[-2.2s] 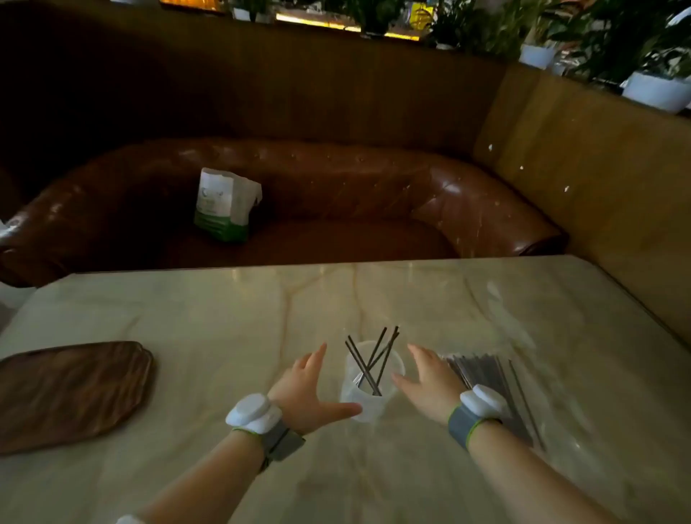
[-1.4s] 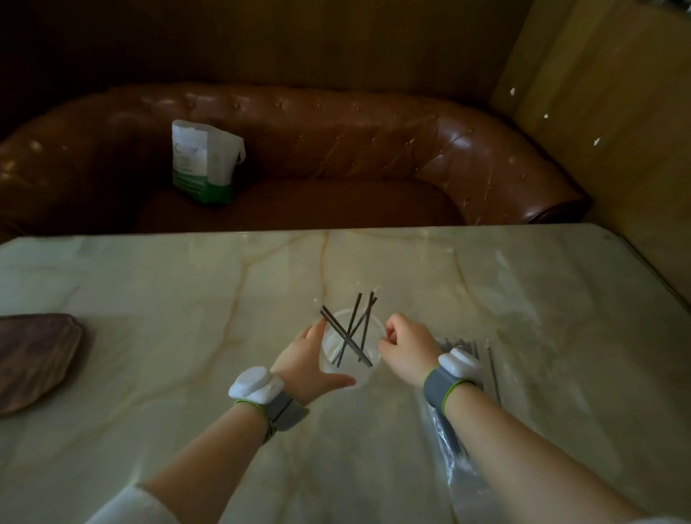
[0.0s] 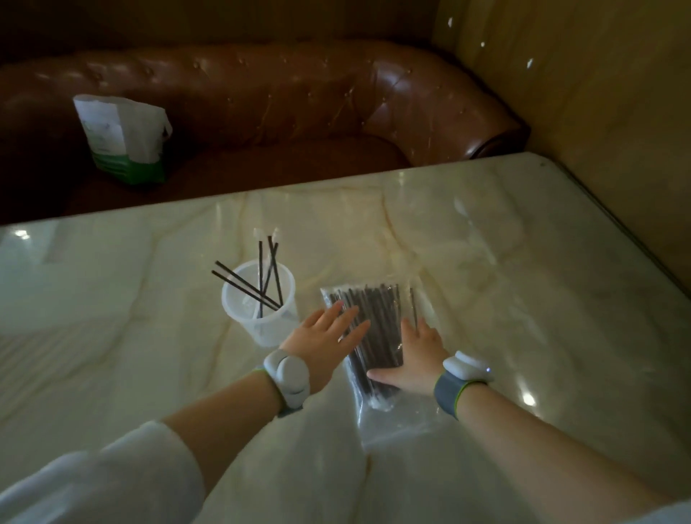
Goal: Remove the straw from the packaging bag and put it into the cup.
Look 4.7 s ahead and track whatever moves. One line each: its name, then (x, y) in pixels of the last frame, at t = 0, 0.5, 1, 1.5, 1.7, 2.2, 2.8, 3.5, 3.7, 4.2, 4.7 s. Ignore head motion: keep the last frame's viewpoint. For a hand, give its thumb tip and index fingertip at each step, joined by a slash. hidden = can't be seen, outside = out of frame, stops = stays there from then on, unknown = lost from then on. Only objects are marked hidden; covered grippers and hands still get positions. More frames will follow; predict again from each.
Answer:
clear plastic zip bag: (383, 362) (379, 363) (365, 411) (248, 420) (226, 430) (232, 424) (233, 430) (223, 436) (219, 438) (227, 437) (238, 445)
bunch of wrapped black straws: (383, 337) (382, 335) (358, 399) (251, 412) (236, 419) (242, 411) (243, 423) (241, 407) (248, 400) (262, 383) (275, 339)
bunch of wrapped black straws: (362, 351) (364, 355) (356, 432) (256, 451) (237, 457) (233, 467) stops
left hand: (335, 348)/(370, 310) (357, 365)/(381, 328) (344, 447)/(345, 388) (257, 485)/(231, 447) (252, 467)/(223, 425) (255, 447)/(229, 385) (263, 453)/(236, 387) (244, 428)/(226, 400) (240, 425)/(223, 399) (247, 438)/(229, 405) (257, 437)/(235, 397)
right hand: (367, 372)/(405, 314) (371, 389)/(397, 328) (389, 448)/(352, 389) (302, 430)/(267, 396) (271, 422)/(272, 362) (297, 396)/(287, 376) (290, 434)/(283, 392) (270, 381)/(271, 365) (252, 367)/(257, 361) (261, 355)/(265, 353) (257, 308)/(265, 303)

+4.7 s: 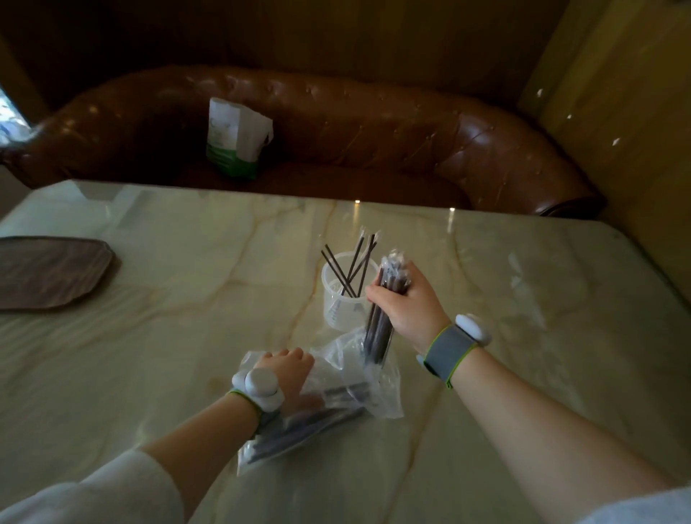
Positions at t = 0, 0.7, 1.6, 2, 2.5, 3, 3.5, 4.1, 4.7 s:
clear plastic zip bag: (322, 394) (328, 378) (328, 378) (328, 378) (316, 387) (315, 392) (314, 392) (303, 394) (309, 394)
bunch of wrapped black straws: (384, 310) (376, 239) (359, 264) stops
bunch of wrapped black straws: (311, 425) (311, 425) (311, 425) (311, 425) (311, 425) (318, 418) (318, 413) (319, 392) (365, 351)
left hand: (325, 400)/(307, 364) (369, 309)/(329, 246) (341, 323)/(326, 267) (300, 384)/(296, 346) (304, 393)/(296, 355) (305, 392)/(299, 357) (303, 392)/(300, 359) (293, 385)/(297, 363) (302, 397)/(295, 363)
right hand: (369, 285)/(378, 283) (369, 214)/(378, 214) (363, 298)/(378, 281) (365, 386)/(362, 365) (353, 412)/(351, 400) (355, 425)/(351, 372) (352, 427)/(353, 407) (310, 351)/(297, 364) (372, 307)/(366, 330)

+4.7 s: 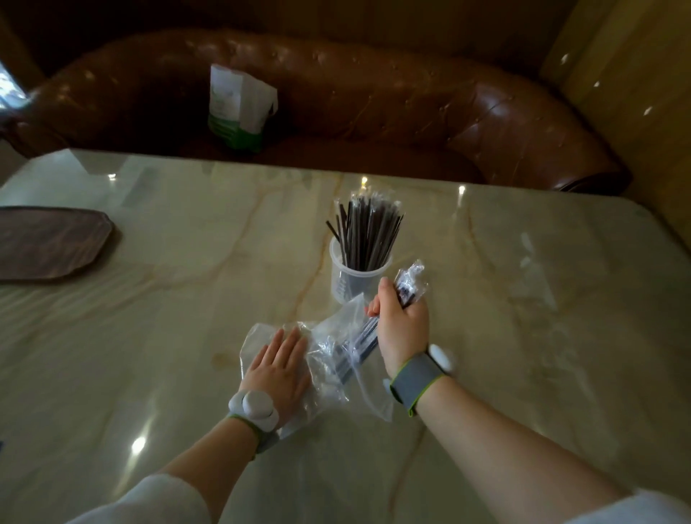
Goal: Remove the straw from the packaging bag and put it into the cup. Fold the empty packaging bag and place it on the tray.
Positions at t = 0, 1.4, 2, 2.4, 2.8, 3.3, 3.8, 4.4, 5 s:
clear plastic zip bag: (315, 370) (334, 342) (334, 342) (334, 342) (321, 367) (321, 371) (283, 384) (104, 136) (158, 65)
bunch of wrapped black straws: (376, 326) (368, 229) (361, 232) stops
left hand: (307, 373)/(301, 338) (385, 270)/(348, 219) (334, 280)/(307, 252) (303, 344)/(291, 312) (306, 362)/(298, 325) (305, 329)/(291, 298) (267, 256)/(282, 286) (37, 58)/(98, 106) (150, 129)/(162, 130)
right hand: (383, 280)/(376, 304) (345, 233)/(399, 177) (373, 268)/(419, 225) (347, 334)/(372, 333) (385, 328)/(398, 332) (369, 314)/(383, 313) (335, 218)/(342, 230) (304, 172)/(308, 168) (352, 81)/(331, 90)

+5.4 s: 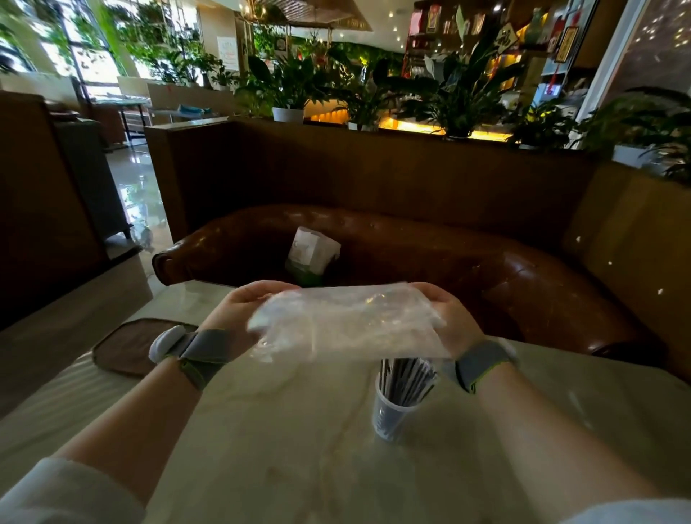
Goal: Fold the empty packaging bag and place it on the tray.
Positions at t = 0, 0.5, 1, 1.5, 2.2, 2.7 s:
clear plastic zip bag: (348, 322) (279, 302) (155, 278) (131, 301) (138, 320) (136, 320)
left hand: (290, 301)/(297, 298) (262, 292)/(260, 280) (162, 270)/(155, 263) (141, 307)/(124, 283) (163, 347)/(164, 328) (168, 342)/(169, 323)
right hand: (401, 306)/(398, 294) (329, 288)/(345, 266) (227, 283)/(236, 269) (167, 331)/(196, 313) (167, 354)/(193, 336) (173, 352)/(189, 331)

